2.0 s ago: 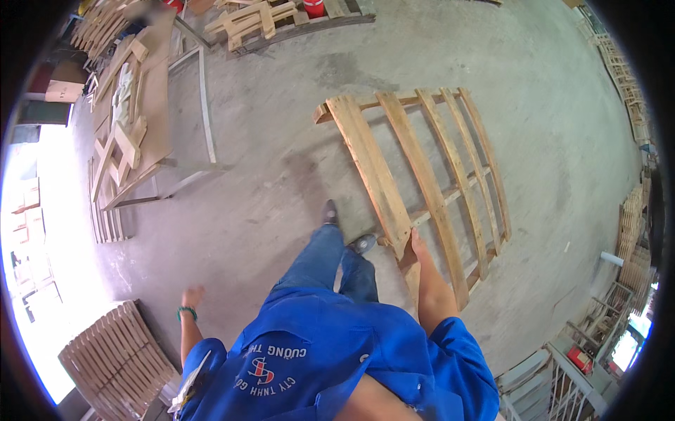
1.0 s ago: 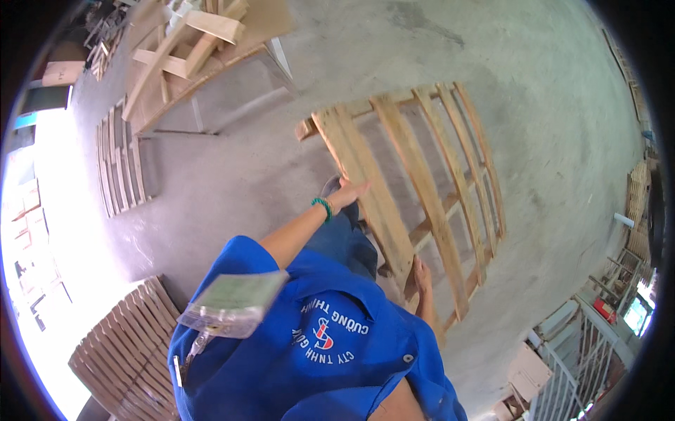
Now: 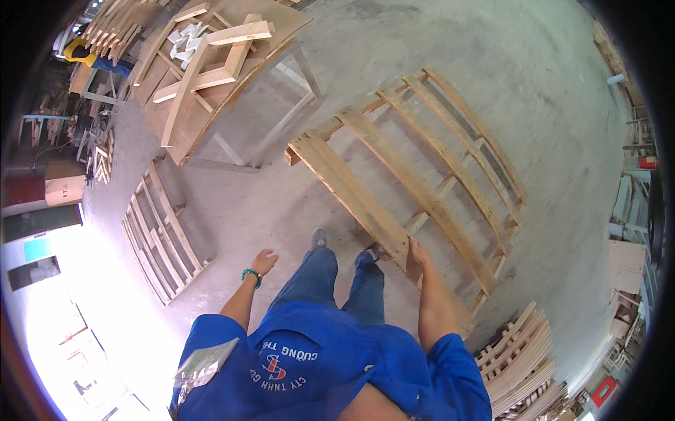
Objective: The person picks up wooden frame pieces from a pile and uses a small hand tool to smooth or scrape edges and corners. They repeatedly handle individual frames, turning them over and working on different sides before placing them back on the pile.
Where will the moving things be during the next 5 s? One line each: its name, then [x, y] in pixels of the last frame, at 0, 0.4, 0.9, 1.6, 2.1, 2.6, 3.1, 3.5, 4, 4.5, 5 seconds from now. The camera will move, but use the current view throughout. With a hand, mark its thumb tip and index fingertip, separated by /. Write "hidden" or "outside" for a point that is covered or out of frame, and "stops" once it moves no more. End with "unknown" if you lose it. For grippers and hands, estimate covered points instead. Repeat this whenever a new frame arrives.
wooden pallet: [422, 184] [396, 211] [375, 253] [342, 283] [222, 172] stops
left hand: [282, 252]/[276, 247] [215, 277]/[214, 275] [211, 344]/[210, 338] [182, 318]/[182, 315] [195, 330]/[196, 325] [177, 304]/[180, 302] [146, 262]/[150, 262] [136, 217]/[141, 219] [127, 179]/[132, 182] [114, 97]/[117, 99] [124, 59]/[124, 61]
right hand: [410, 235]/[413, 241] [392, 256]/[397, 261] [351, 287]/[359, 288] [333, 313]/[341, 314] [326, 373]/[336, 373] [298, 333]/[308, 331] [234, 252]/[241, 256] [240, 221]/[245, 223] [208, 88]/[216, 96] [149, 75]/[152, 81] [149, 78]/[153, 81]

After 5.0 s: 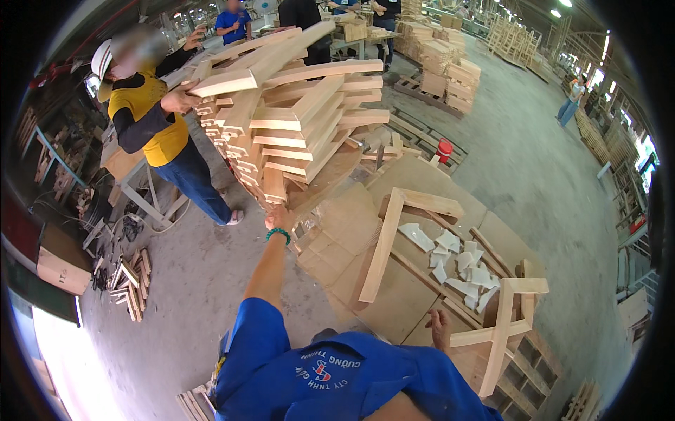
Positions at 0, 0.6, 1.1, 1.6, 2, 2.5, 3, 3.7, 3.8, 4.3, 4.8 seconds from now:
small scraping knife: hidden [359, 254] [427, 280] [439, 312] [459, 236] [434, 244] [535, 294] [462, 308] [456, 329] [487, 418] [497, 327]
L-shaped wooden frame piece: [276, 58] [276, 58] [299, 59] [301, 43] [303, 51] [411, 125] [522, 202] [559, 301] [568, 319] [525, 354] [513, 312]
left hand: [295, 210]/[283, 210] [360, 260]/[352, 266] [312, 82]/[300, 73] [329, 28]/[326, 30] outside [374, 22]/[446, 37] [441, 94]/[453, 101] [480, 182]/[476, 180] [495, 195]/[487, 187] [452, 330]/[473, 313] [420, 313]/[430, 289]
right hand: [435, 309]/[430, 313] [369, 254]/[354, 255] [421, 279]/[415, 275] [439, 314]/[434, 312] [460, 266]/[466, 245] [460, 288]/[455, 263] [528, 325]/[535, 305] [460, 325]/[469, 311] [454, 343]/[466, 330] [483, 411]/[479, 410] [503, 316]/[495, 321]

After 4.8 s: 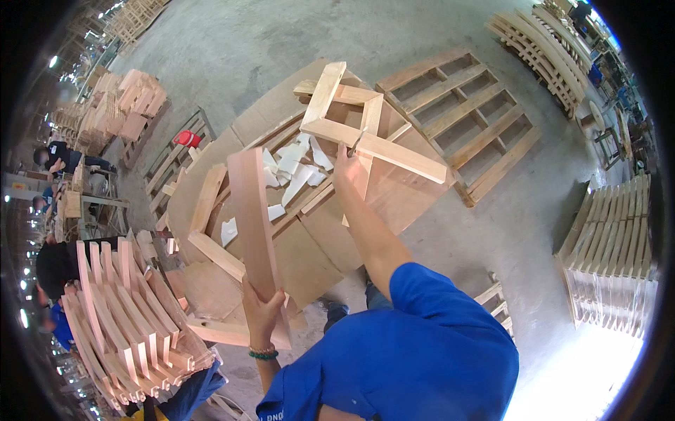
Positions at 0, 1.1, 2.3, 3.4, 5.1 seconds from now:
small scraping knife: [353, 147] [364, 131] [279, 228] hidden [253, 226]
L-shaped wooden frame piece: [364, 142] [338, 132] [271, 202] [232, 241] [232, 241]
L-shaped wooden frame piece: [256, 237] [270, 307] [247, 351] [282, 288] [239, 265]
left hand: [282, 290]/[259, 271] [299, 342]/[278, 328] [284, 369]/[266, 366] [295, 310]/[277, 284] [288, 298]/[275, 300]
right hand: [339, 141]/[347, 148] [352, 140]/[366, 119] [288, 211]/[272, 217] [337, 169]/[333, 163] [246, 244]/[254, 239]

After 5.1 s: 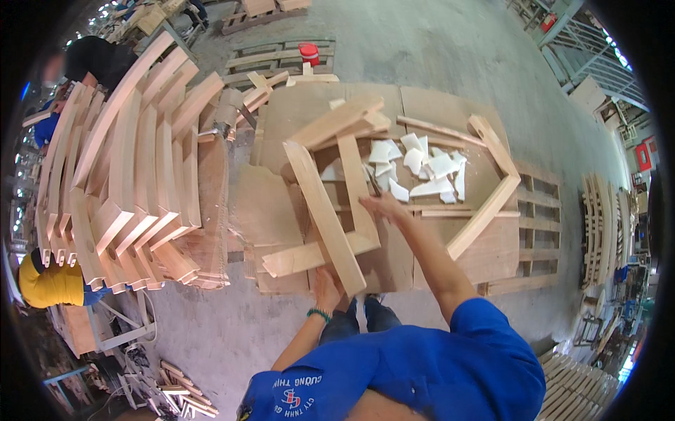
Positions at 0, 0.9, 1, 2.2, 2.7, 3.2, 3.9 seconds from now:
small scraping knife: [376, 187] [378, 192] [381, 191] [424, 205] [428, 231] [452, 182] [454, 215]
L-shaped wooden frame piece: [320, 205] [319, 188] [320, 186] [315, 189] stops
L-shaped wooden frame piece: [111, 114] [111, 114] [111, 114] [111, 114] [106, 120] [33, 150] [346, 109]
left hand: [341, 271]/[322, 262] [354, 267]/[328, 250] [351, 269]/[324, 250] [76, 204]/[68, 191] [103, 153]/[92, 125] unknown
right hand: [358, 197]/[360, 197] [360, 194]/[365, 197] [362, 195]/[367, 198] [413, 212]/[411, 216] [422, 239]/[420, 239] [459, 189]/[451, 193] [478, 235]/[478, 223]

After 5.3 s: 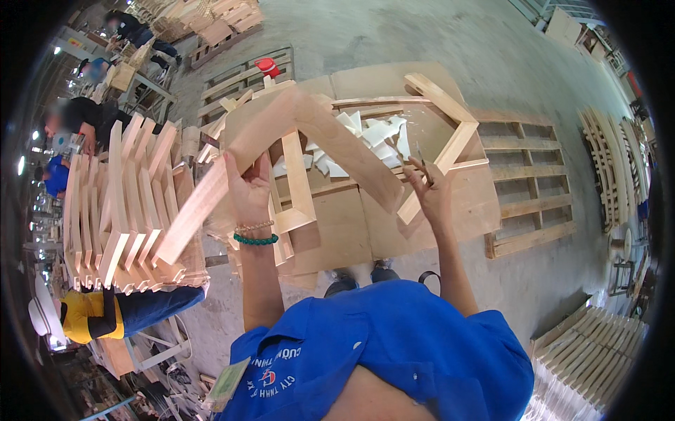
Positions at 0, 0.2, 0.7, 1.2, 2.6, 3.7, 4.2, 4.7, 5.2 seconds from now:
small scraping knife: [424, 168] [443, 159] [457, 172] [446, 177] [191, 142] [337, 103] [234, 230] [536, 168] [479, 181]
L-shaped wooden frame piece: [248, 147] [256, 158] [298, 154] [290, 149] [281, 175] stops
L-shaped wooden frame piece: [117, 189] [117, 189] [117, 189] [117, 189] [43, 153] [124, 150] [119, 183] [216, 202] [254, 192]
left hand: [224, 153]/[238, 148] [240, 153]/[252, 151] [312, 162]/[289, 149] [306, 162]/[283, 160] unknown
right hand: [408, 170]/[413, 158] [425, 165]/[424, 160] [442, 177]/[439, 179] [434, 186]/[432, 187] [233, 156]/[193, 135] [370, 142]/[352, 112] [288, 228]/[257, 227] [504, 171]/[494, 158] [455, 189]/[448, 182]

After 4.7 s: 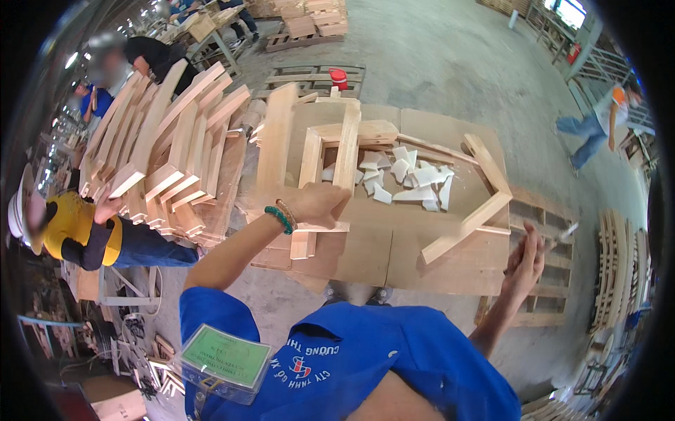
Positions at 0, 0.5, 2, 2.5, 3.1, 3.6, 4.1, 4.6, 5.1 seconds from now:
small scraping knife: [557, 240] [508, 240] [402, 198] [374, 169] [390, 96] [409, 124] [405, 116] [405, 112] [413, 121]
L-shaped wooden frame piece: [276, 174] [303, 183] [304, 176] stops
L-shaped wooden frame piece: [150, 128] [150, 128] [164, 123] [168, 71] [306, 56] [331, 48] [329, 48] [326, 48] [340, 50]
left hand: [333, 212]/[347, 196] [307, 170]/[313, 172] [172, 113]/[164, 118] [177, 50]/[184, 54] [254, 46]/[261, 48] [274, 40]/[283, 41] [283, 34]/[281, 38] [287, 34]/[282, 37] [294, 32]/[297, 36]
right hand: [532, 236]/[526, 224] [487, 241]/[482, 234] [389, 210]/[386, 210] [378, 186]/[374, 170] [405, 137]/[402, 112] [428, 165]/[426, 140] [430, 162]/[423, 134] [431, 155]/[423, 127] [435, 163]/[429, 137]

